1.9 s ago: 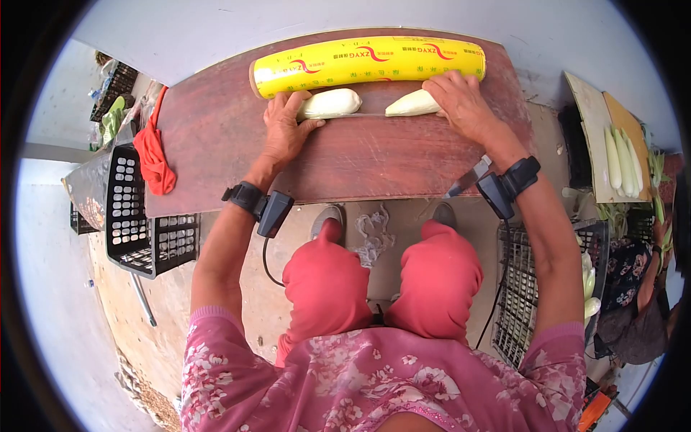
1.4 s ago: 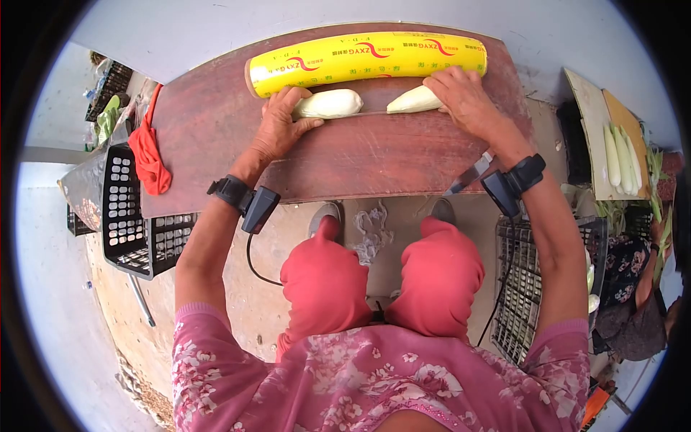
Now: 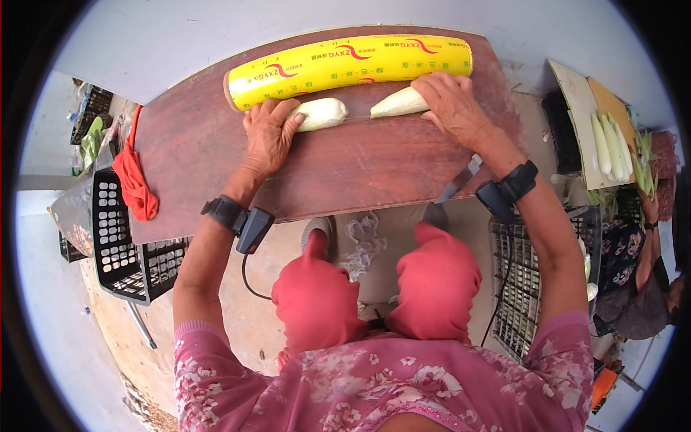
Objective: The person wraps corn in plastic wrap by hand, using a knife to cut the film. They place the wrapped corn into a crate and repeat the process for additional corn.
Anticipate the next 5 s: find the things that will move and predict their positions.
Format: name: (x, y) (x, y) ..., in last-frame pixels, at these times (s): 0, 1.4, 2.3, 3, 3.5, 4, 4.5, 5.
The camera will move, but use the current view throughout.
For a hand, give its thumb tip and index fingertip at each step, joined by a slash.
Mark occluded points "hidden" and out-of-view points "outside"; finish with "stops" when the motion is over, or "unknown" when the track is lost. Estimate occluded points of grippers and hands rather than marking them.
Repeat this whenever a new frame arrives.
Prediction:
left hand: (301, 116)/(297, 104) (320, 111)/(305, 104) (309, 117)/(298, 114) (305, 105)/(306, 96) (303, 104)/(304, 98) (291, 100)/(294, 91) (263, 107)/(265, 104) (307, 152)/(315, 137)

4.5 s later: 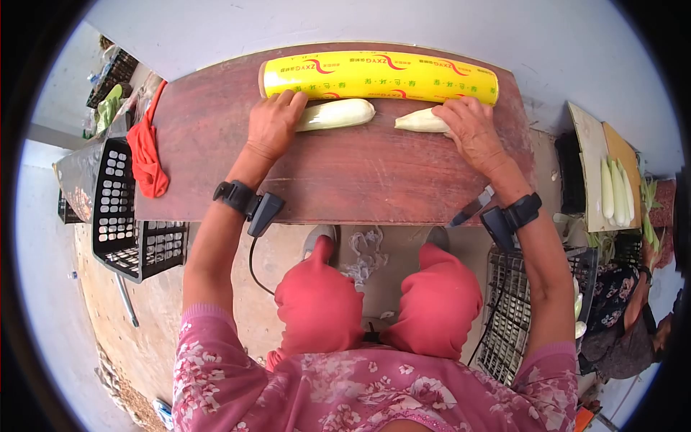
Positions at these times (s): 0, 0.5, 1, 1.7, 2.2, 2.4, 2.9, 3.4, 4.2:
knife with orange handle: (483, 199) (483, 199) (483, 199) (483, 199) (483, 199) (483, 199) (483, 199) (482, 198) (452, 148)
left hand: (294, 107)/(296, 104) (330, 159)/(342, 146) (334, 136)/(335, 108) (346, 128)/(340, 98) (338, 130)/(339, 98) stops
right hand: (451, 130)/(435, 109) (451, 130)/(435, 110) (452, 129)/(435, 109) (453, 129)/(435, 107) (452, 126)/(435, 107) (454, 130)/(438, 106) (456, 135)/(440, 107) (496, 170)/(490, 148) (473, 164)/(476, 155)

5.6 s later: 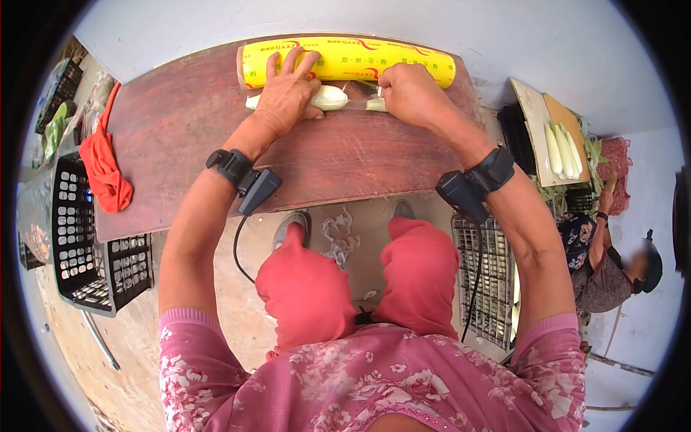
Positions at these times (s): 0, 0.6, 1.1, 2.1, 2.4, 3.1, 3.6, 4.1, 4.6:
knife with orange handle: (380, 91) (370, 91) (374, 104) (378, 139) (392, 165) (436, 128) (388, 106) (375, 100) (377, 102)
right hand: (386, 91)/(384, 90) (387, 84)/(387, 90) (389, 101)/(388, 102) (389, 172)/(386, 161) (405, 195)/(400, 183) (450, 145)/(447, 128) (402, 116)/(391, 104) (386, 106)/(382, 103) (384, 102)/(386, 105)

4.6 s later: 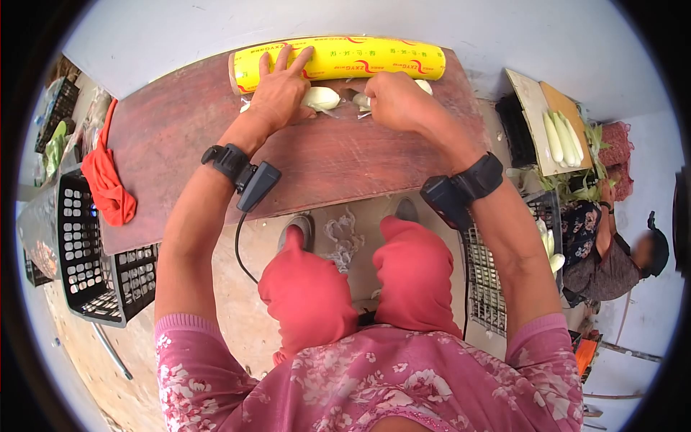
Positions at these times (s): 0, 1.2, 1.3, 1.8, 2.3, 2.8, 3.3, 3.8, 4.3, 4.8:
knife with orange handle: (368, 102) (458, 129) stops
left hand: (305, 114)/(299, 91) (309, 112)/(303, 90) (310, 111)/(303, 90) (308, 112)/(305, 88) (313, 109)/(307, 87) (311, 94)/(309, 85) (300, 91)/(305, 84) (297, 101)/(301, 90) (289, 95)/(293, 88) (290, 93)/(294, 85)
right hand: (375, 101)/(378, 104) (358, 130)/(367, 103) (337, 130)/(347, 107) (344, 102)/(348, 99) (338, 84)/(343, 85) (341, 81)/(342, 75) (324, 89)/(329, 86) (325, 88)/(329, 85) (326, 87)/(326, 83) (328, 86)/(331, 86)

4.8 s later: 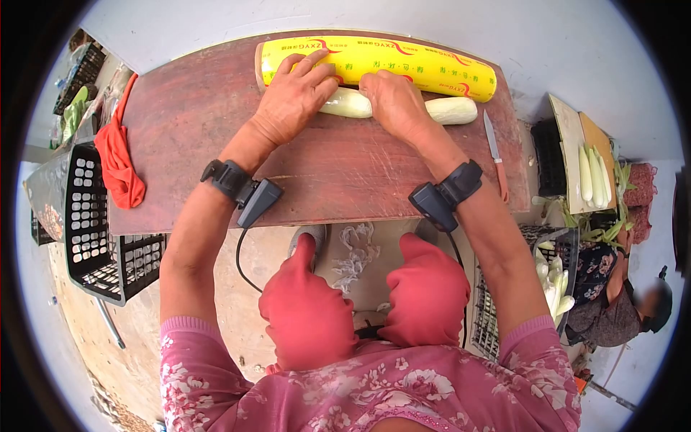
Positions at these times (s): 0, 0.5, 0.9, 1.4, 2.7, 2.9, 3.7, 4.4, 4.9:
left hand: (322, 92)/(327, 84) (322, 96)/(334, 83) (322, 91)/(336, 78) (251, 65)/(260, 46) (280, 93)/(275, 97) (272, 89)/(267, 92) (305, 112)/(303, 93) (323, 117)/(316, 83) (317, 115)/(313, 86)
right hand: (365, 89)/(368, 90) (366, 90)/(365, 87) (385, 87)/(383, 76) (348, 119)/(343, 87) (357, 117)/(343, 94) (356, 118)/(340, 94) (353, 112)/(325, 100) (354, 115)/(348, 82) (365, 107)/(361, 83)

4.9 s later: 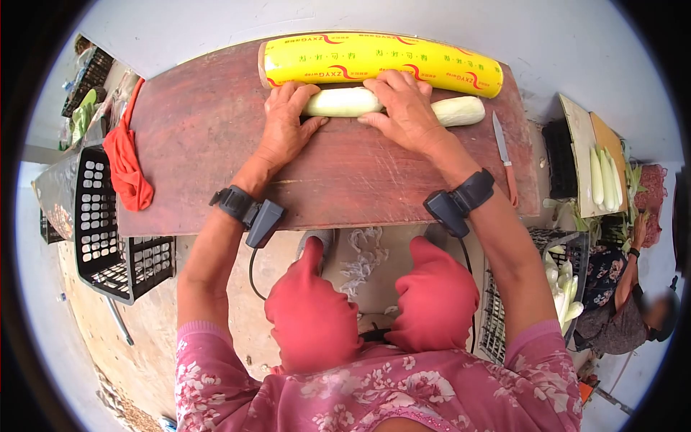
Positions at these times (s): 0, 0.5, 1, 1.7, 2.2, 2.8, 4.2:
left hand: (321, 118)/(317, 90) (320, 122)/(315, 96) (320, 123)/(315, 97) (321, 122)/(333, 94) (321, 119)/(325, 88) (323, 120)/(323, 86) (314, 112)/(306, 89)
right hand: (370, 110)/(366, 85) (361, 90)/(362, 87) (362, 88)/(368, 86) (356, 83)/(366, 81) (376, 90)/(380, 90) (352, 122)/(356, 85) (361, 116)/(359, 85)

